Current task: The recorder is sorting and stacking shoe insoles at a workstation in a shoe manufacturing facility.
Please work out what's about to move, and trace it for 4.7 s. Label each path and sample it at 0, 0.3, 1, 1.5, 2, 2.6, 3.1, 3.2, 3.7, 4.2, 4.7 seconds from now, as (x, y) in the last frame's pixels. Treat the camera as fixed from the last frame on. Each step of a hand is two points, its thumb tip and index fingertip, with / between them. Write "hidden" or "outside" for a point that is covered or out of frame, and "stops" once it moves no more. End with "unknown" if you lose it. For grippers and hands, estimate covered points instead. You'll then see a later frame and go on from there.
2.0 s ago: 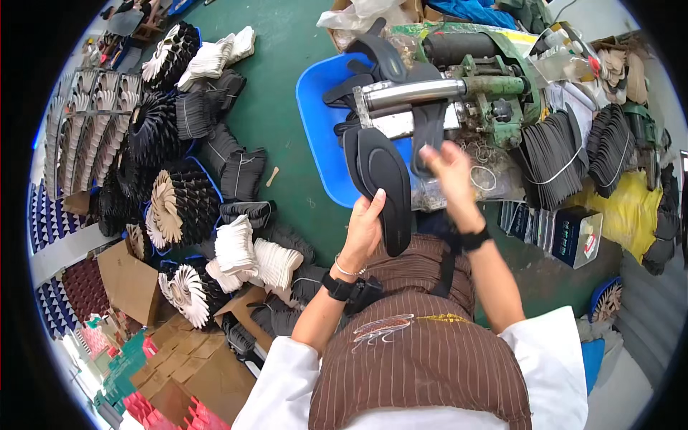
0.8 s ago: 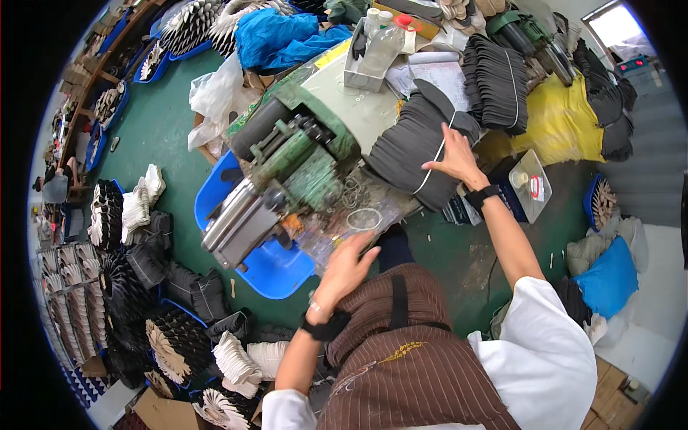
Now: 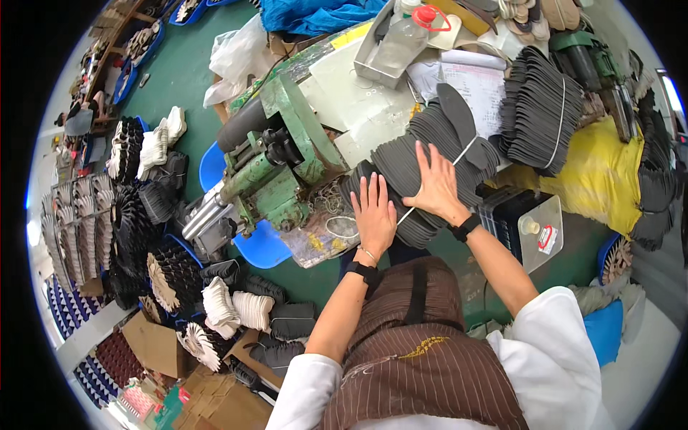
tied bundle of dark gray insoles: (421, 174) (408, 195) (427, 174) stops
stack of black insoles: hidden (432, 122) (264, 270) (221, 300) (211, 294) (206, 296) (210, 286) (212, 282) (201, 281) (201, 289) (211, 283)
black insole: hidden hidden hidden hidden (217, 292) (239, 263) (215, 241) (196, 233) hidden hidden hidden
black insole: hidden hidden hidden hidden hidden hidden hidden hidden (221, 267) (251, 261) hidden
left hand: (390, 204)/(379, 179) (398, 204)/(392, 190) (291, 316)/(241, 248) (241, 328)/(201, 290) (228, 311)/(197, 291) (205, 306)/(202, 291) (209, 300)/(201, 277) (212, 295)/(201, 274) (208, 291)/(195, 275) (198, 298)/(196, 279) (216, 295)/(208, 275)
right hand: (405, 202)/(420, 146) (417, 158)/(463, 117) (286, 325)/(293, 265) (237, 328)/(239, 299) (244, 305)/(242, 283) (259, 264)/(258, 244) (229, 247)/(235, 250) (212, 282)/(219, 265) (229, 289)/(229, 265) (250, 266)/(251, 252) (221, 306)/(224, 278)

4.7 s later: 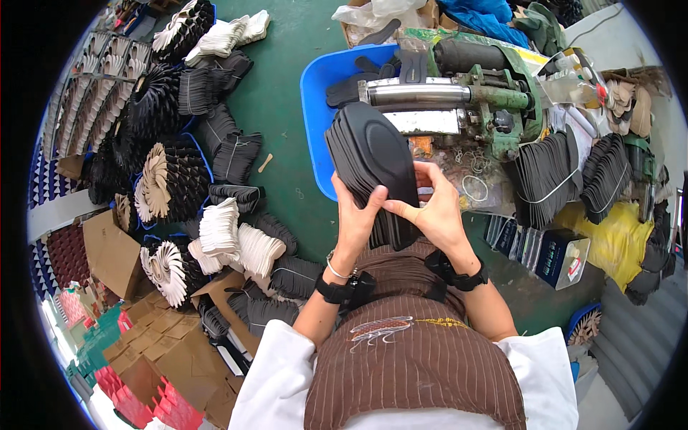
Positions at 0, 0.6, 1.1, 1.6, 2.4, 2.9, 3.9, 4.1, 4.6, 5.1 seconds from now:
stack of black insoles: (374, 170) (345, 178) (369, 178) (378, 180) (356, 190) (357, 179) (362, 188) (368, 189) (376, 188) (369, 190)
black insole: hidden (437, 153) (424, 110) hidden hidden hidden hidden hidden hidden hidden
black insole: hidden hidden hidden (410, 163) (426, 129) hidden hidden hidden hidden hidden
black insole: hidden hidden hidden hidden hidden (394, 164) (430, 169) (425, 118) hidden hidden
black insole: hidden hidden hidden hidden hidden hidden hidden hidden (396, 177) (432, 161)
left hand: (382, 186)/(348, 162) (348, 189)/(340, 168) (378, 192)/(364, 169) (387, 200)/(374, 169) (368, 210)/(368, 182) (386, 194)/(373, 171) (385, 203)/(372, 176) (390, 205)/(379, 178) (397, 200)/(382, 175) (386, 195)/(383, 178)
right hand: (385, 204)/(409, 169) (435, 172)/(444, 163) (407, 170)/(413, 153) (411, 199)/(428, 167) (421, 150)/(415, 147) (411, 196)/(425, 170) (430, 169)/(433, 165) (408, 171)/(410, 170) (411, 188)/(416, 185) (436, 161)/(440, 161)

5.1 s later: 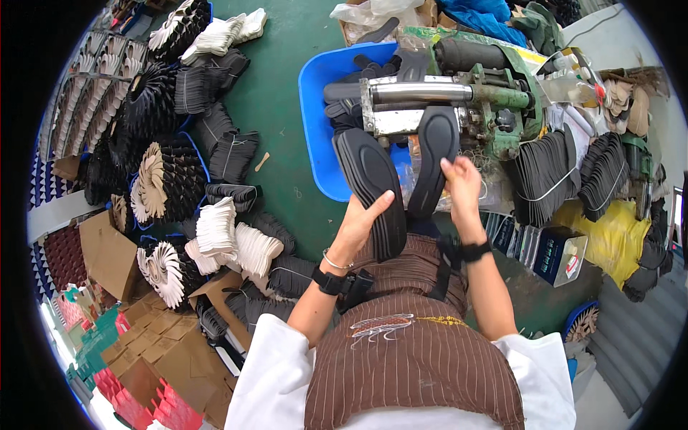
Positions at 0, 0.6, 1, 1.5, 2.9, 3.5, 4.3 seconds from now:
left hand: (388, 193)/(384, 176) (385, 187)/(391, 180) (382, 186)/(392, 182) (370, 179)/(387, 178) (489, 207)/(487, 186) (566, 201)/(557, 178) (561, 188)/(553, 177)
right hand: (437, 160)/(441, 160) (408, 179)/(413, 178) (403, 186)/(408, 185) (429, 164)/(432, 165) (513, 190)/(541, 164) (588, 198)/(588, 176) (576, 166)/(581, 159)

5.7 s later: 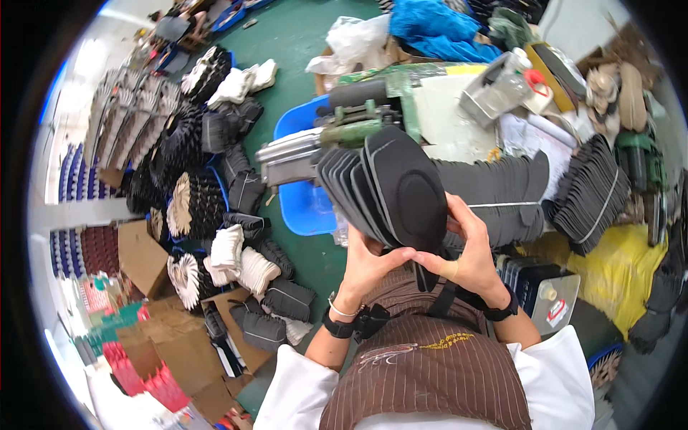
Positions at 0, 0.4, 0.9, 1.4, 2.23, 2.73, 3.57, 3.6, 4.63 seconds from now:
stack of black insoles: (389, 199) (284, 208) (259, 216) (226, 217) (250, 219) (253, 219) (254, 214) (254, 214) (264, 223)
black insole: hidden hidden (275, 212) (314, 174) (313, 189) hidden hidden hidden hidden
left hand: (405, 243)/(382, 197) (312, 244)/(298, 214) (253, 232)/(264, 210) (220, 228)/(231, 215) (253, 228)/(261, 212) (254, 225)/(264, 209) (256, 223)/(265, 209) (257, 224)/(266, 208) (259, 221)/(272, 218)
right hand: (414, 253)/(434, 186) (302, 246)/(319, 200) (271, 233)/(283, 216) (310, 191)/(318, 181) (312, 184)/(317, 181) (308, 177)/(312, 177) (298, 182)/(303, 186) (287, 193)/(293, 196) (319, 189)/(323, 187)

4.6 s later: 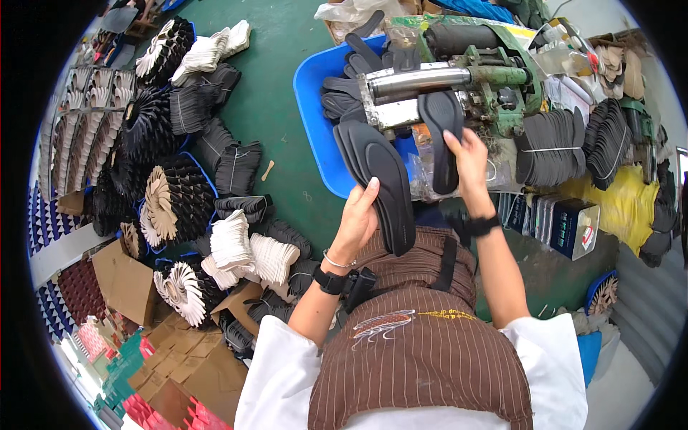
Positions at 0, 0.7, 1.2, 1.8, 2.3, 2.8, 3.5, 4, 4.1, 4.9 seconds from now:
large tied bundle of dark gray insoles: (606, 142) (606, 142) (606, 142) (606, 142) (600, 136) (640, 149) (606, 157) (578, 132) (576, 134) (585, 138)
left hand: (373, 181)/(384, 174) (371, 171)/(387, 165) (378, 169)/(367, 151) (424, 165)/(417, 158) (521, 180)/(510, 173) (580, 159)/(571, 147) (612, 148)/(585, 104) (575, 158)/(564, 151) (575, 171)/(571, 166) (585, 122)/(557, 88)
right hand: (445, 133)/(444, 131) (430, 151)/(432, 150) (413, 130)/(414, 133) (576, 201)/(576, 197) (604, 148)/(607, 154) (658, 166)/(655, 158) (626, 178)/(615, 169) (648, 154)/(641, 145) (640, 163)/(635, 159) (613, 167)/(612, 155)

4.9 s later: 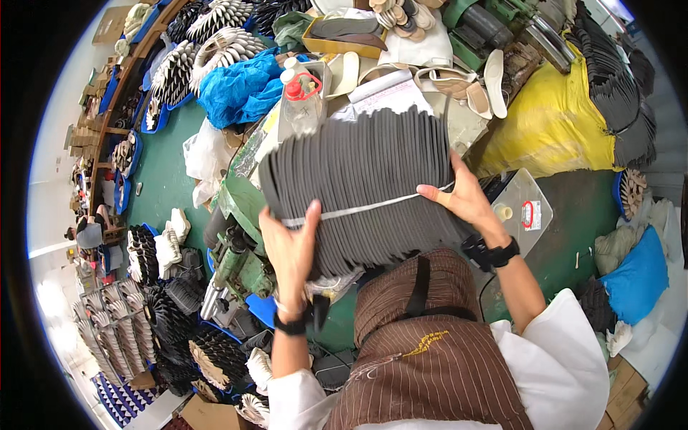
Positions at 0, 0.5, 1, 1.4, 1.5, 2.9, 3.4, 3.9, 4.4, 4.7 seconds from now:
large tied bundle of dark gray insoles: (360, 193) (372, 215) (374, 218) (377, 216) (376, 217) (401, 179) stops
stack of black insoles: hidden hidden hidden hidden (369, 154) (266, 299) (228, 355) (226, 355) (221, 362) (225, 364)
left hand: (316, 207)/(269, 209) (337, 230)/(319, 227) (364, 187)/(338, 166) (359, 190)/(343, 168) (360, 190)/(347, 172) (343, 350)/(270, 288) (269, 376)/(238, 346) (244, 368)/(230, 352) (218, 373)/(223, 354) (224, 377)/(229, 356)
right hand: (418, 193)/(439, 146) (380, 210)/(395, 150) (377, 195)/(392, 142) (378, 187)/(389, 136) (378, 184)/(395, 134) (309, 354)/(265, 281) (241, 386)/(239, 356) (240, 373)/(233, 357) (263, 319)/(262, 311) (259, 329)/(258, 322)

